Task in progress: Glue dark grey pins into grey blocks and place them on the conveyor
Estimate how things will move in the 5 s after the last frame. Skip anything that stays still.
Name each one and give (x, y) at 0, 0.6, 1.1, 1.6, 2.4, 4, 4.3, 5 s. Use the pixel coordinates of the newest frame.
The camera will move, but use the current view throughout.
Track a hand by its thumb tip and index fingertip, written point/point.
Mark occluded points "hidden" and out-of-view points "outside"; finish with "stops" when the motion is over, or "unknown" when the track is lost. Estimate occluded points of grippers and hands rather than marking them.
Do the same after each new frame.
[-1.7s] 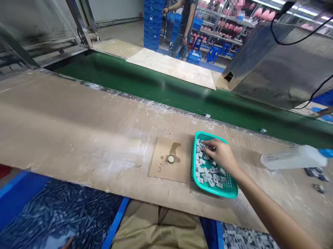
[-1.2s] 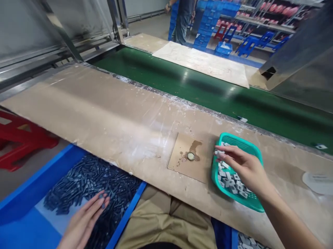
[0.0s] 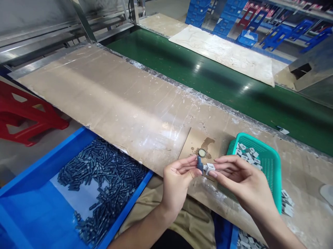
grey block: (210, 168) (262, 108) (285, 105) stops
dark grey pin: (200, 163) (259, 149) outside stops
grey block: hidden hidden hidden (266, 144) (218, 153) (272, 103) (298, 113) (298, 113)
dark grey pin: hidden hidden hidden hidden (164, 180) (266, 102) (292, 112) (292, 112)
right hand: (210, 171)/(214, 162) (252, 112)/(253, 109) (248, 148)/(246, 145) (242, 145)/(240, 143) (215, 153)/(209, 147) (261, 106)/(260, 105) (252, 140)/(248, 138) (251, 151)/(245, 147)

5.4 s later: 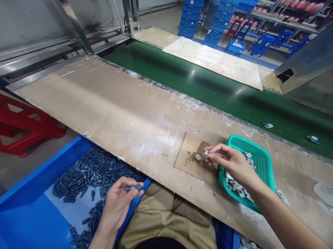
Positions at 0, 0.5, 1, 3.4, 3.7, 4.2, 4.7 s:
grey block: (207, 154) (200, 156) (201, 160) (266, 129) stops
dark grey pin: (132, 187) (164, 182) (180, 170) (263, 126) stops
grey block: hidden hidden hidden (245, 154) (198, 153) (191, 151) (176, 155)
dark grey pin: hidden hidden hidden (104, 207) (135, 187) (161, 169) (166, 152)
left hand: (138, 188)/(130, 185) (170, 183)/(171, 177) (187, 172)/(183, 166) (110, 204)/(109, 203) (143, 189)/(145, 186) (174, 176)/(171, 172) (201, 170)/(195, 164)
right hand: (208, 156)/(207, 155) (203, 157)/(198, 155) (203, 162)/(202, 159) (237, 156)/(237, 152) (204, 157)/(201, 151) (203, 159)/(201, 154) (203, 176)/(204, 167)

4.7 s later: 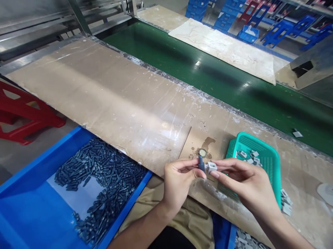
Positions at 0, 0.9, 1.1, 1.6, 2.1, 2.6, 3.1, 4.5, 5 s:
grey block: hidden (244, 104) (274, 100) (308, 119) stops
dark grey pin: hidden (239, 104) (270, 97) (303, 118) stops
grey block: hidden hidden hidden hidden (249, 162) (204, 153) (218, 167) (308, 116) (308, 116)
dark grey pin: hidden hidden hidden hidden (109, 198) (152, 179) (191, 167) (305, 115) (305, 115)
right hand: (211, 174)/(212, 166) (235, 112)/(236, 109) (261, 103)/(262, 101) (243, 154)/(240, 151) (243, 161)/(234, 155) (206, 154)/(200, 152) (216, 170)/(215, 162) (261, 134)/(258, 132) (240, 153)/(235, 149)

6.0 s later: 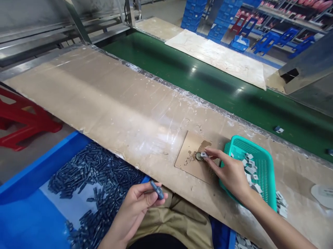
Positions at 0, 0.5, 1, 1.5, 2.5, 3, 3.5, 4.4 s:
grey block: (203, 155) (200, 155) (202, 169) (205, 148) (288, 124) stops
dark grey pin: (157, 190) (163, 177) (192, 168) (201, 147) (284, 122) stops
grey block: hidden hidden hidden hidden (245, 152) (231, 158) (202, 155) (208, 173)
dark grey pin: hidden hidden hidden hidden (110, 184) (119, 184) (142, 187) (202, 172)
left hand: (159, 192)/(159, 186) (173, 181)/(172, 177) (203, 172)/(200, 168) (196, 166)/(197, 156) (112, 179)/(108, 180) (118, 184)/(116, 176) (143, 188)/(138, 174) (206, 174)/(202, 170)
right hand: (207, 158)/(203, 152) (207, 160)/(207, 154) (211, 173)/(219, 168) (212, 148)/(218, 144) (237, 154)/(240, 153) (223, 165)/(224, 157) (207, 157)/(201, 154) (208, 179)/(206, 172)

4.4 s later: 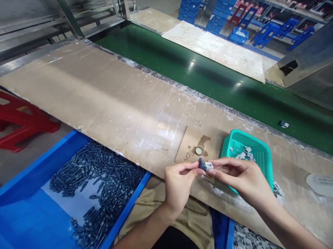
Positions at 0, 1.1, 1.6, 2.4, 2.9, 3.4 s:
grey block: (209, 166) (316, 119) stops
dark grey pin: (202, 165) (312, 120) stops
grey block: hidden hidden (239, 149) (224, 148) (201, 150) (212, 166)
dark grey pin: hidden hidden hidden (134, 182) (160, 181) (193, 163)
right hand: (208, 173)/(207, 166) (244, 156)/(236, 155) (239, 151)/(235, 149) (225, 150)/(217, 138) (205, 151)/(198, 147) (211, 170)/(210, 162)

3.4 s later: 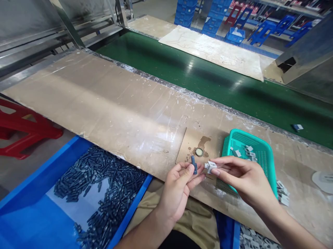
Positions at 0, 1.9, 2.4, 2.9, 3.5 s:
grey block: (211, 167) (297, 119) stops
dark grey pin: (194, 165) (292, 116) stops
grey block: hidden (306, 152) outside (230, 153) (204, 150)
right hand: (210, 171)/(209, 163) (259, 147)/(244, 142) (282, 158)/(260, 148) (217, 154)/(215, 147) (205, 153)/(205, 149)

